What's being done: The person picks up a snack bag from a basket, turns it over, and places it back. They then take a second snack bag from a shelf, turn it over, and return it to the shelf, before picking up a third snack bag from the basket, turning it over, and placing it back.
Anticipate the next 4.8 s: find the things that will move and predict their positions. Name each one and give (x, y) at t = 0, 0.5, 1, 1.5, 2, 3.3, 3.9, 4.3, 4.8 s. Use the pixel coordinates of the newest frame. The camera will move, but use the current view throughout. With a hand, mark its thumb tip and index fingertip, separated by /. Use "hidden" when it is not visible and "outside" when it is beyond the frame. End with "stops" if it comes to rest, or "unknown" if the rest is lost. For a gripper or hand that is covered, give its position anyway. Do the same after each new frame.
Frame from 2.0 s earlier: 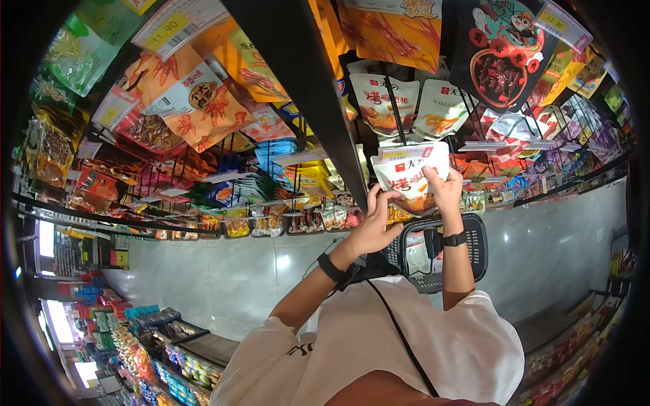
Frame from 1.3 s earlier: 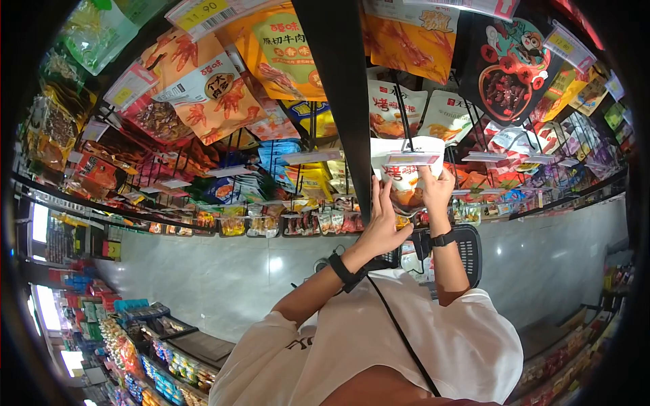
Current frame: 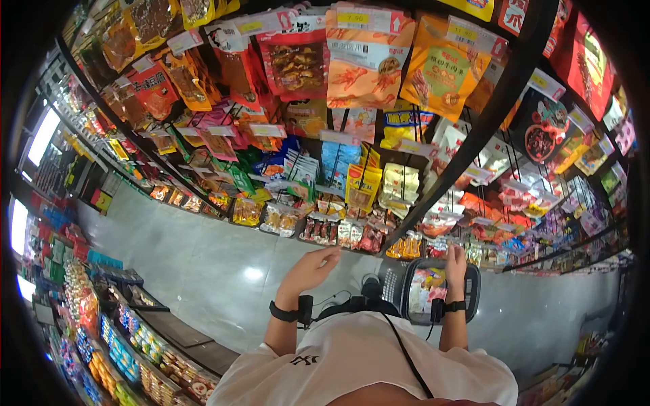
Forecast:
left hand: (337, 258)/(340, 248) (326, 289)/(329, 277) (437, 337)/(443, 323) (446, 348)/(448, 334) (430, 321)/(428, 309) (418, 352)/(414, 352) (416, 348)/(412, 346) (421, 350)/(416, 345) (426, 347)/(422, 343)
right hand: (450, 247)/(449, 245) (455, 298)/(457, 292) (482, 361)/(481, 357) (484, 371)/(481, 367) (484, 339)/(481, 336) (414, 308)/(415, 307) (408, 315)/(409, 309) (410, 315)/(410, 314) (421, 317)/(421, 317)

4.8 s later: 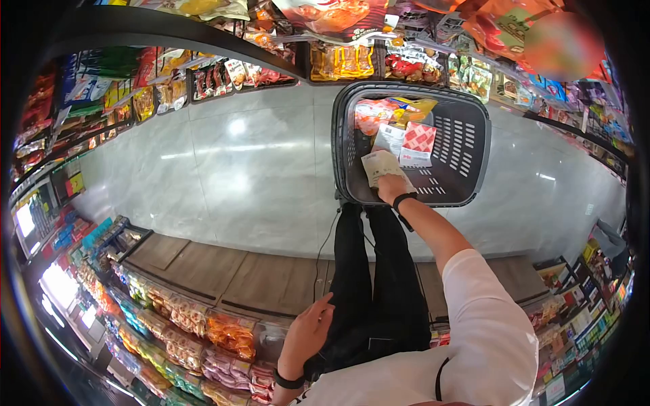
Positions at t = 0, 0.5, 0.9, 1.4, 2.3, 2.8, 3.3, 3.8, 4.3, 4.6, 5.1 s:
pale green chicken feet snack bag: (384, 170) (404, 233) outside outside hidden hidden (608, 312) (572, 373) outside outside outside
left hand: (332, 312)/(331, 295) (325, 364)/(319, 337) outside/(436, 394) outside unknown
right hand: (380, 188)/(382, 186) (413, 257)/(415, 256) outside outside (572, 376)/(570, 370) unknown

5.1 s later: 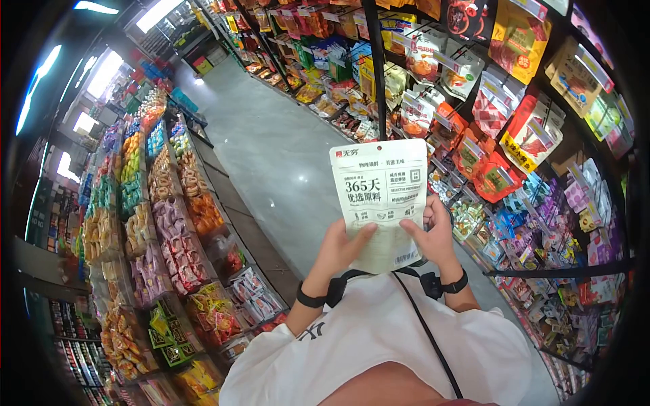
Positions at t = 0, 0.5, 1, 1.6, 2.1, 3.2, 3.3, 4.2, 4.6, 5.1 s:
pale green chicken feet snack bag: (382, 205) (374, 170) (299, 151) (284, 134) (308, 104) (291, 76) (293, 77) (354, 77) (415, 94) (433, 90)
left hand: (375, 226)/(375, 217) (364, 180)/(365, 178) (276, 157)/(282, 150) (265, 137)/(270, 133) (292, 106)/(297, 104) (256, 91)/(264, 61) (258, 90)/(266, 62) (323, 88)/(341, 63) (380, 92)/(400, 76) (394, 85)/(414, 71)
right hand: (401, 221)/(414, 208) (390, 178)/(400, 172) (302, 150)/(312, 147) (297, 121)/(298, 124) (324, 96)/(324, 99) (289, 76)/(290, 81) (296, 80)/(296, 84) (351, 84)/(354, 86) (412, 103)/(412, 106) (430, 97)/(430, 100)

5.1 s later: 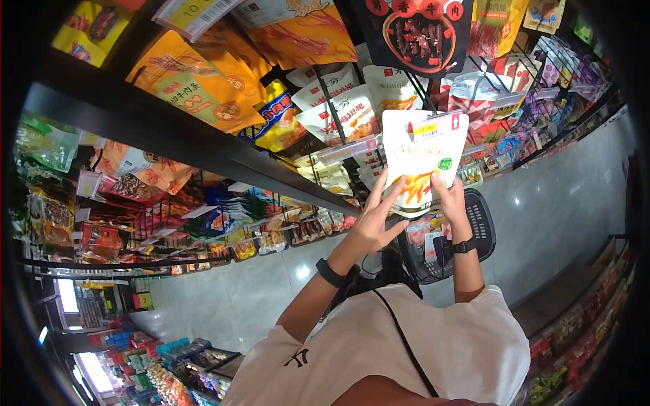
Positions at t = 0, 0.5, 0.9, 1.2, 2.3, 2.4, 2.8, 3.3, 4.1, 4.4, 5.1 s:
pale green chicken feet snack bag: (421, 161) (426, 158) (414, 143) (408, 99) stops
left hand: (405, 223)/(406, 179) (407, 214)/(410, 174) (399, 219)/(405, 186) (381, 240)/(386, 217) outside outside unknown
right hand: (433, 175)/(427, 174) (438, 168)/(432, 165) (429, 146)/(425, 143) (418, 114)/(420, 113) outside unknown

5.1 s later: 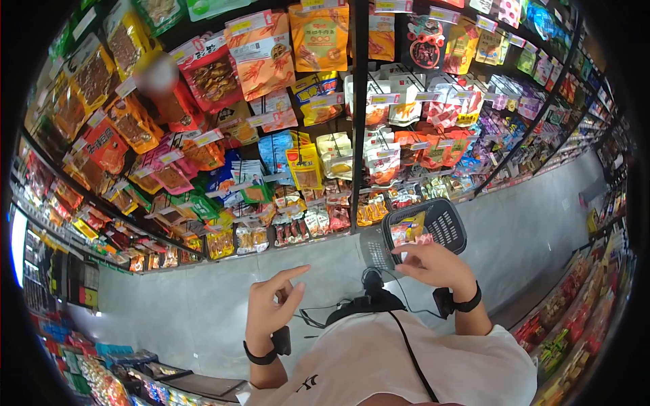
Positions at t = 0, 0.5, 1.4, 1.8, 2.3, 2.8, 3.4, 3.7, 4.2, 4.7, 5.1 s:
left hand: (301, 286)/(305, 269) (343, 279)/(346, 276) (461, 209)/(462, 206) (506, 192)/(509, 191) (484, 175)/(485, 174) (473, 166)/(476, 165) (500, 160)/(501, 159) (468, 176)/(469, 173) (425, 233)/(426, 231) (412, 242)/(412, 241) unknown
right hand: (400, 272)/(398, 254) (419, 275)/(417, 257) (483, 237)/(480, 220) (468, 247)/(451, 219) (448, 233)/(435, 220) (449, 225)/(439, 220) (493, 215)/(482, 211) (476, 221)/(465, 217) (435, 245)/(433, 243) (422, 227)/(420, 217) (424, 226)/(419, 221)

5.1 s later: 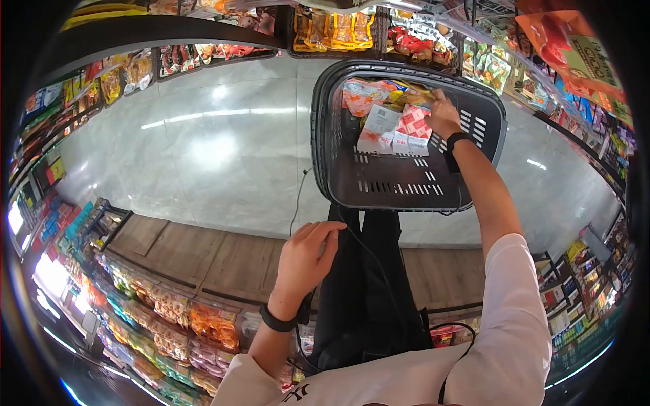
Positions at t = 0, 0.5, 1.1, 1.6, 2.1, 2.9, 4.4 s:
gold snack bag: (416, 97) (417, 131) outside outside outside outside hidden
right hand: (429, 117)/(426, 99) (421, 167)/(412, 157) outside outside outside outside unknown

